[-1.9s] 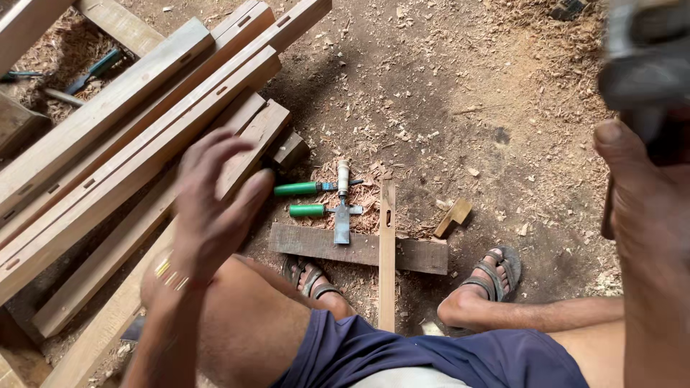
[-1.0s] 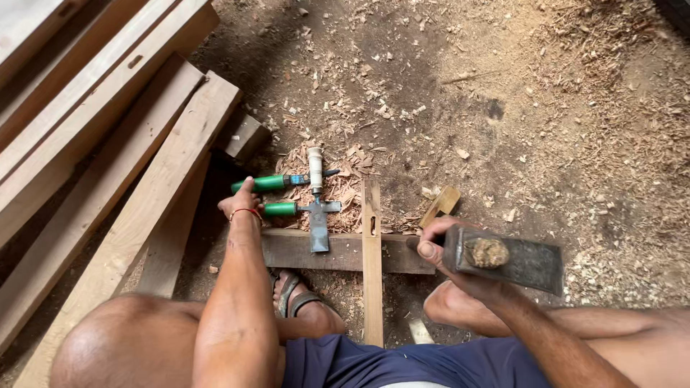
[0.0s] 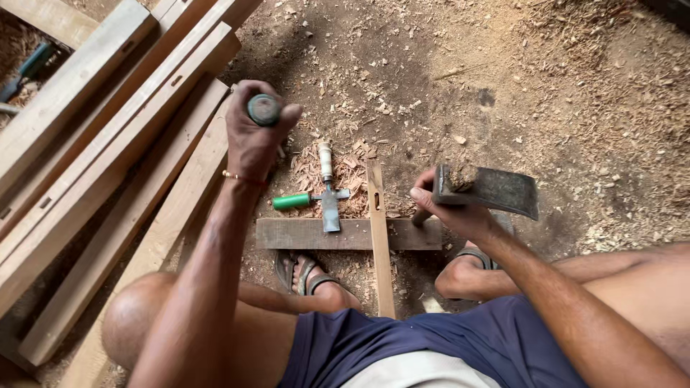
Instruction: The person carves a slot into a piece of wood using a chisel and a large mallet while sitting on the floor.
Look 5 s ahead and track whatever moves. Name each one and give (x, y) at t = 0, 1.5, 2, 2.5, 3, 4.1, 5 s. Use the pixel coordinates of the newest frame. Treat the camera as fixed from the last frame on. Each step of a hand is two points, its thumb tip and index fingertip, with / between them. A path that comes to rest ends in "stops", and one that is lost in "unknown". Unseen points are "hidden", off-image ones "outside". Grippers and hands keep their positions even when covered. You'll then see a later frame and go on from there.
green-handled mortise chisel: (264, 110) (352, 175) (359, 178) (359, 179) (363, 184) (362, 182) (373, 188)
left hand: (294, 102)/(274, 100) (371, 195)/(369, 178) (374, 199)/(375, 180) (374, 196)/(374, 178) (376, 203)/(379, 181) (375, 203)/(377, 181) (385, 205)/(388, 185)

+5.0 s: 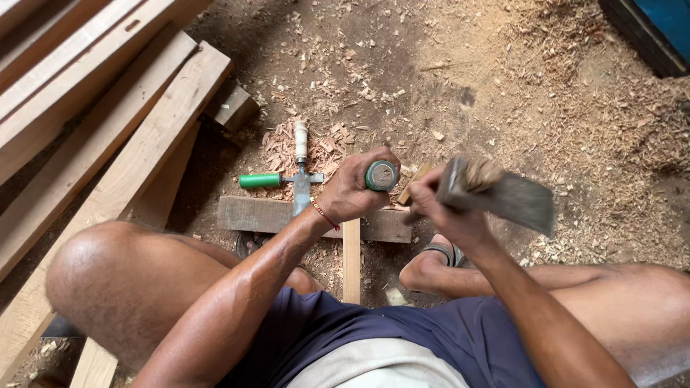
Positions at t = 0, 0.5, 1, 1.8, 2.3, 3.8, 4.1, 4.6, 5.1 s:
green-handled mortise chisel: (381, 177) (374, 180) (368, 189) (366, 194) (357, 178) (363, 136) (365, 138) (364, 139) (364, 150)
steel adze hammer with wooden handle: (480, 191) (431, 168) (422, 177) (487, 175) (462, 202) (485, 168) (488, 168) (486, 170) (482, 174)
left hand: (388, 195)/(395, 175) (390, 196)/(386, 177) (387, 210)/(399, 186) (378, 210)/(378, 192) (376, 193)/(376, 178) (393, 155)/(381, 144) (389, 156)/(380, 146) (390, 158)/(381, 147) (390, 170)/(380, 155)
right hand: (414, 189)/(415, 192) (425, 186)/(420, 165) (439, 189)/(436, 173) (455, 148)/(449, 142) (443, 131)/(440, 130) (436, 164)/(437, 167) (437, 164)/(438, 167) (435, 166)/(437, 168) (426, 174)/(432, 173)

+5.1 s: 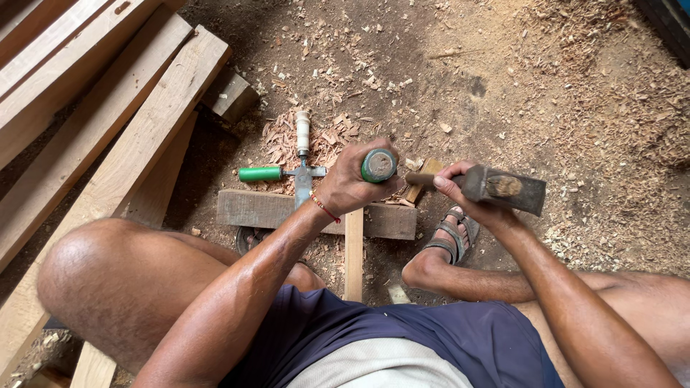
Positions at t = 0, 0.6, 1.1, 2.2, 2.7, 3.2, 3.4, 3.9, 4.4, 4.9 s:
green-handled mortise chisel: (377, 167) (372, 185) (371, 186) (363, 195) (392, 157) (380, 155) (377, 150) (379, 154) (396, 161) (368, 148)
steel adze hammer with wooden handle: (493, 188) (450, 194) (434, 170) (417, 176) (478, 192) (490, 187) stops
left hand: (403, 187)/(393, 173) (405, 199)/(402, 171) (403, 201)/(403, 184) (379, 206)/(382, 189) (420, 174)/(404, 158) (409, 168)/(395, 158) (409, 165)/(395, 156) (406, 170)/(395, 161) (418, 179)/(414, 165) (398, 168)/(387, 159)
right hand: (436, 186)/(442, 185) (438, 202)/(440, 180) (434, 189)/(433, 177) (420, 181)/(427, 182) (426, 185)/(428, 181) (439, 183)/(436, 178) (436, 185)/(435, 180) stops

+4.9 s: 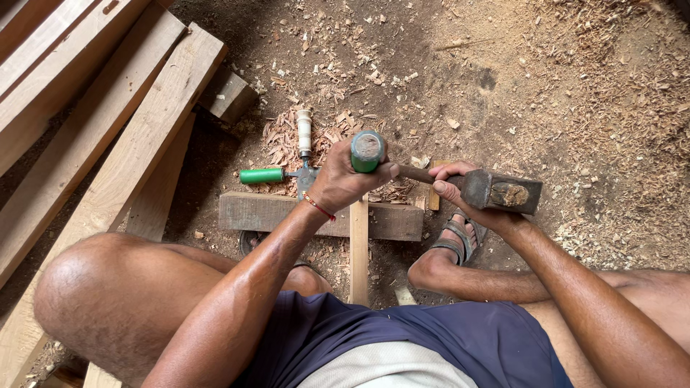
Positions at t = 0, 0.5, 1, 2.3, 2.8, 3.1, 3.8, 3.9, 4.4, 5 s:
green-handled mortise chisel: (367, 153) (391, 171) (394, 178) (389, 180) (386, 183) (385, 182) (382, 235) (375, 211) (379, 150) (403, 163)
steel adze hammer with wooden handle: (491, 191) (487, 191) (478, 191) (538, 188) (545, 220) (468, 169) (485, 206) (502, 210) (491, 189) (495, 176)
left hand: (398, 172)/(386, 163) (412, 189)/(406, 173) (417, 197)/(409, 180) (408, 199)/(406, 179) (406, 206)/(409, 178) (404, 200)/(402, 190) (389, 236)/(389, 224) (393, 223)/(388, 209) (415, 170)/(400, 154) (430, 185)/(421, 162)
right hand: (436, 190)/(437, 183) (433, 191)/(433, 184) (438, 175)/(431, 170) (475, 189)/(484, 172) (462, 195)/(473, 182) (445, 184)/(458, 175) (436, 189)/(451, 186) (434, 191)/(450, 189) (430, 184)/(430, 180) (432, 178)/(434, 173)

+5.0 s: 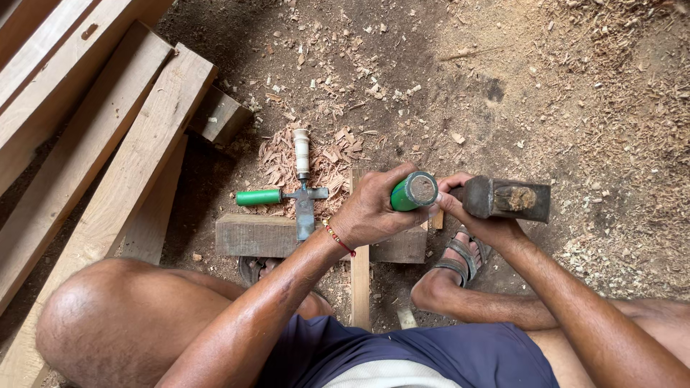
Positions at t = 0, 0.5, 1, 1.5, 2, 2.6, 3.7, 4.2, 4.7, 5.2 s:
green-handled mortise chisel: (410, 193) (418, 198) (417, 198) (418, 198) (419, 199) (435, 202) (408, 217) (399, 203) (382, 221) (400, 201)
steel adze hammer with wooden handle: (498, 198) (497, 192) (496, 192) (499, 192) (498, 190) (591, 150) (495, 208) (502, 198) (463, 235) (482, 209)
left hand: (436, 214)/(427, 191) (438, 222)/(432, 196) (436, 220)/(432, 194) (435, 220)/(433, 194) (435, 220)/(432, 194) (444, 224)/(445, 199) (427, 227)/(431, 204) (416, 221)/(422, 197) (396, 237)/(401, 213) (424, 211)/(414, 197)
right hand: (437, 201)/(439, 195) (437, 197)/(438, 188) (437, 196)/(437, 188) (438, 196)/(438, 189) (437, 196)/(438, 188) (498, 160)/(504, 160) (477, 222)/(470, 201) (471, 217)/(476, 196) (428, 229)/(427, 208) (425, 216)/(429, 204)

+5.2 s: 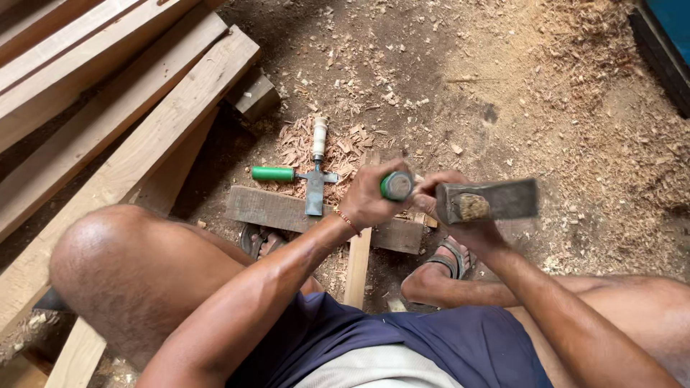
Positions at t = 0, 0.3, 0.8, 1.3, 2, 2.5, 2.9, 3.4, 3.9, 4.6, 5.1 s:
green-handled mortise chisel: (395, 186) (368, 124) (310, 175) (312, 181) (317, 181) (317, 181) (318, 180) (321, 188) (319, 196) hidden hidden
steel adze hammer with wooden handle: (477, 202) (463, 177) (471, 170) (482, 171) (479, 175) (477, 177) (477, 179) (471, 182) (369, 170) (423, 176) (414, 211)
left hand: (418, 199)/(410, 184) (418, 134)/(396, 140) (330, 162)/(314, 161) (331, 176)/(317, 170) (338, 183)/(324, 175) (338, 182)/(325, 174) (340, 183)/(327, 175) (349, 188)/(335, 184) (358, 195)/(348, 176) (372, 194)/(361, 170) (381, 198)/(377, 183)
right hand: (419, 203)/(424, 192) (423, 188)/(421, 182) (420, 177)/(425, 177) (429, 177)/(432, 175) (426, 184)/(429, 181) (424, 186)/(429, 181) (424, 188)/(428, 181) (411, 186)/(422, 186) (370, 166)/(374, 162) (412, 188)/(415, 184) (409, 196)/(407, 196)

